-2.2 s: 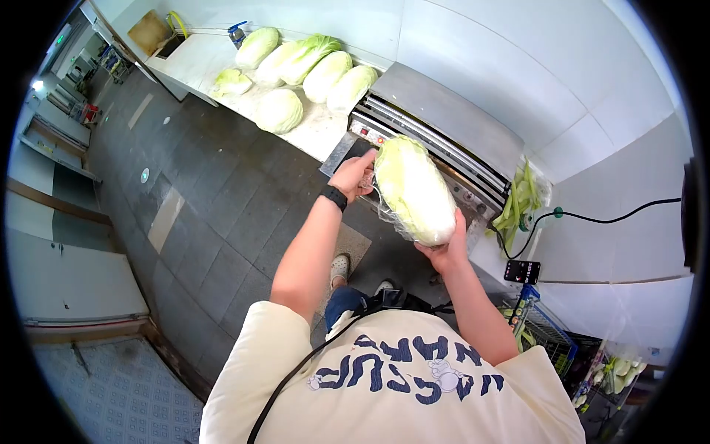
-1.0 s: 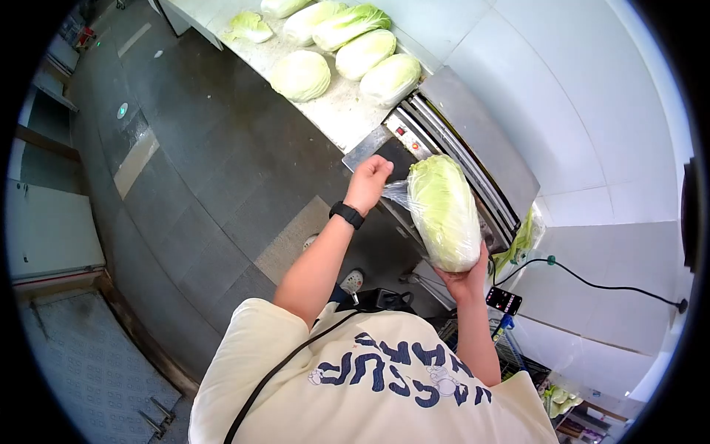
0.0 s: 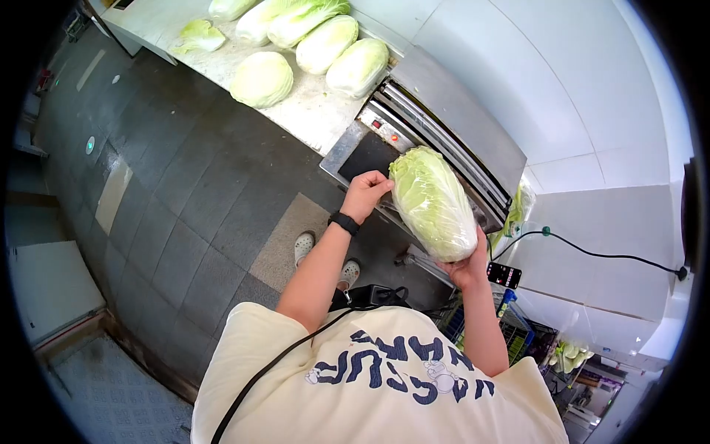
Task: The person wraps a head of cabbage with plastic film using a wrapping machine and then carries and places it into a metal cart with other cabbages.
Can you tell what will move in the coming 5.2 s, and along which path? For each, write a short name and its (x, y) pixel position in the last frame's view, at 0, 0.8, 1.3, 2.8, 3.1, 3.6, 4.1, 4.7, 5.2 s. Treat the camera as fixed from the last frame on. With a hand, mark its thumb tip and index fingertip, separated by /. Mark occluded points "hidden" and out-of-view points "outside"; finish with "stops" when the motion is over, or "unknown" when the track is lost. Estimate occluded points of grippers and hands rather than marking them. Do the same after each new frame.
large napa cabbage: (433, 203) (457, 207) (456, 200) (494, 206) (479, 206) (477, 202) (469, 200) (464, 200) (450, 202)
clear plastic wrap piece: (428, 206) (436, 206) (427, 200) (442, 211) (445, 199) (455, 176) (451, 170) stops
left hand: (392, 181)/(389, 188) (418, 204)/(464, 185) (428, 196)/(450, 154) (469, 194)/(486, 184) (470, 171)/(475, 171) (489, 142)/(500, 142) (450, 183)/(460, 173) (438, 156)/(450, 163) (454, 192)/(469, 200)
right hand: (480, 225)/(454, 223) (491, 221)/(457, 224) (493, 209)/(477, 230) (494, 240)/(497, 237) (512, 220)/(512, 219) (511, 210)/(514, 203) (467, 217)/(478, 199) (460, 226)/(465, 213) (451, 225)/(455, 215)

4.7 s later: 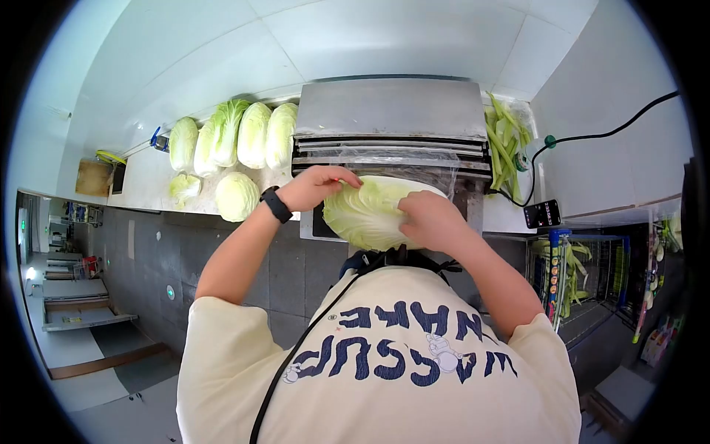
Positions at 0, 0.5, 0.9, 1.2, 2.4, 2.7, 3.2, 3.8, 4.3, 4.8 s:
outer cabbage leaf: (377, 215) (373, 224) (374, 231) (442, 248) (539, 105) (494, 106) stops
clear plastic wrap piece: (396, 164) (396, 164) (396, 164) (396, 164) (396, 164) (396, 164) (393, 164) (398, 171) (403, 173) (409, 178)
left hand: (343, 188)/(357, 184) (387, 200)/(412, 193) (388, 205)/(416, 195) (386, 201)/(412, 189) (404, 204)/(412, 178) (404, 206)/(400, 184) (336, 159)/(323, 163) (347, 177)/(338, 172) (351, 168)/(347, 160) (368, 163)/(372, 140)
right hand: (403, 231)/(404, 214) (395, 235)/(393, 224) (406, 263)/(406, 253) (476, 263)/(467, 241) (535, 105)/(548, 111) (458, 165)/(465, 157) (422, 207)/(454, 185) (444, 176)/(458, 175) (445, 177)/(458, 172) (453, 177)/(457, 173)

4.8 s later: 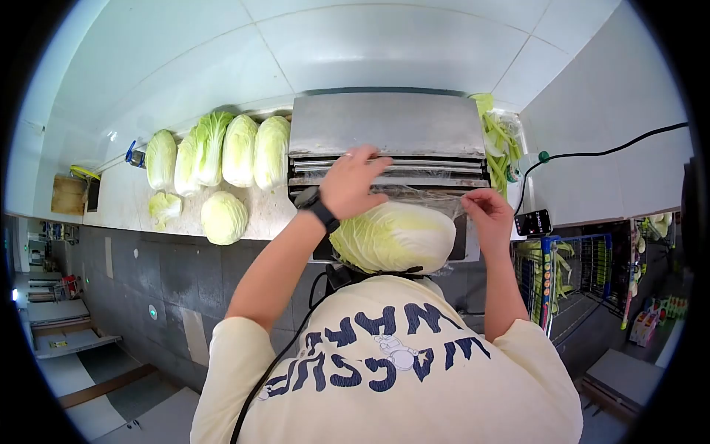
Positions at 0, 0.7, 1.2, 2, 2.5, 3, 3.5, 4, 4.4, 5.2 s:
clear plastic wrap piece: (413, 198) (414, 211) (398, 230) (395, 240) (394, 239) (393, 234) (394, 223) (394, 225) (386, 227) (388, 228)
left hand: (379, 188)/(383, 165) (380, 193)/(376, 192) (338, 232)/(345, 227) (323, 254)/(328, 251) (327, 263)/(337, 259) (379, 245)/(406, 229) (378, 265)/(411, 237) (372, 261)/(381, 226) (348, 197)/(339, 202) (337, 215)/(330, 208)
right hand: (464, 202)/(468, 197) (473, 215)/(475, 203) (469, 240)/(469, 235) (471, 265)/(472, 262) (456, 271)/(453, 267) (428, 255)/(418, 233) (424, 256)/(427, 215) (423, 264)/(430, 218) (425, 268)/(429, 230) (425, 268)/(429, 232)

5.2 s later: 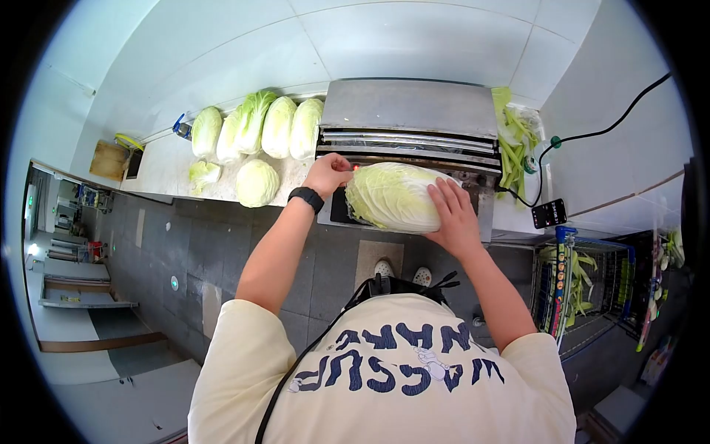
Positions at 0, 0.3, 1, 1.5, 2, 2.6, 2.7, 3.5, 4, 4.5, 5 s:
large napa cabbage: (402, 196) (402, 198) (395, 196) (380, 114) (393, 93) (399, 89) stops
clear plastic wrap piece: (402, 196) (402, 198) (396, 196) (382, 114) (394, 93) (408, 94) (413, 96) (413, 101) (407, 98) (415, 97) (413, 98)
left hand: (353, 174)/(348, 168) (346, 180)/(349, 162) (372, 214)/(395, 189) (359, 147)/(380, 94) (374, 113)/(387, 72) (395, 112)/(399, 73) (409, 119)/(413, 88) (406, 117)/(405, 111) (383, 112)/(379, 109) (409, 121)/(408, 100) (408, 111)/(407, 104)
right hand: (430, 231)/(431, 188) (430, 232)/(431, 189) (430, 231)/(410, 186) (431, 154)/(405, 94) (423, 116)/(403, 69) (450, 112)/(453, 109) (453, 109)/(456, 106) (441, 110)/(441, 109) (441, 115)/(440, 110) (443, 97)/(443, 94) (448, 115)/(446, 106)

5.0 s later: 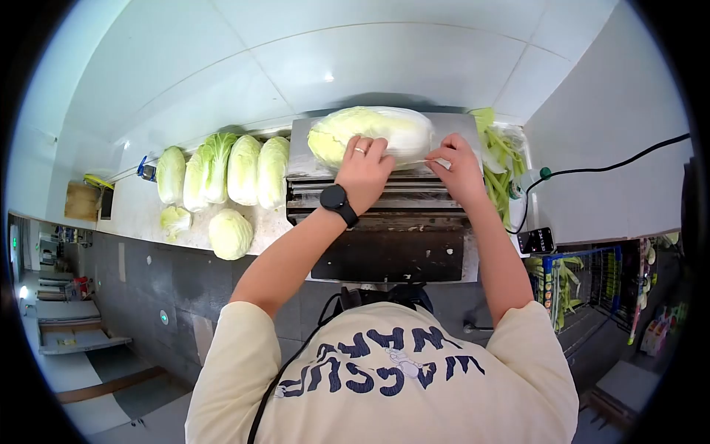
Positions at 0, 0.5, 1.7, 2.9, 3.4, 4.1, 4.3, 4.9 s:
clear plastic wrap piece: (392, 150) (391, 149) (374, 147) (370, 150) (369, 151) (367, 146) stops
left hand: (386, 167)/(385, 161) (385, 162)/(380, 161) (353, 168)/(351, 166) (324, 178)/(316, 168) (316, 165)/(308, 158) (312, 157)/(309, 149) (304, 148)/(300, 146) (312, 152)/(309, 149)
right hand: (432, 165)/(429, 156) (423, 138)/(422, 139) (401, 149)/(404, 151) (399, 150)/(402, 152) (398, 150)/(402, 152) (403, 148)/(405, 148) (404, 155)/(407, 153) (407, 154)/(409, 150)

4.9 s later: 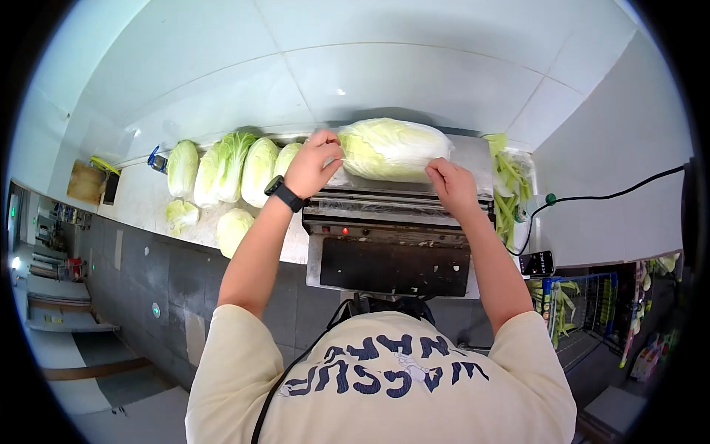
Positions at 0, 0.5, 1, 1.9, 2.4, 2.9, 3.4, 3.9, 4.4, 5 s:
left hand: (338, 161)/(336, 158) (353, 181)/(350, 177) (361, 154)/(357, 146) (361, 154)/(358, 147) (362, 143)/(364, 134) (304, 174)/(305, 172) (315, 207)/(318, 207) (320, 207)/(318, 209) (315, 201)/(315, 199) (326, 199)/(327, 194)
right hand: (428, 171)/(431, 169) (431, 181)/(434, 179) (430, 172)/(431, 169) (431, 155)/(439, 153) (437, 149)/(441, 140) (467, 215)/(470, 208) (460, 215)/(461, 209) (461, 220)/(460, 215) (457, 214)/(457, 211) (453, 214)/(452, 204)

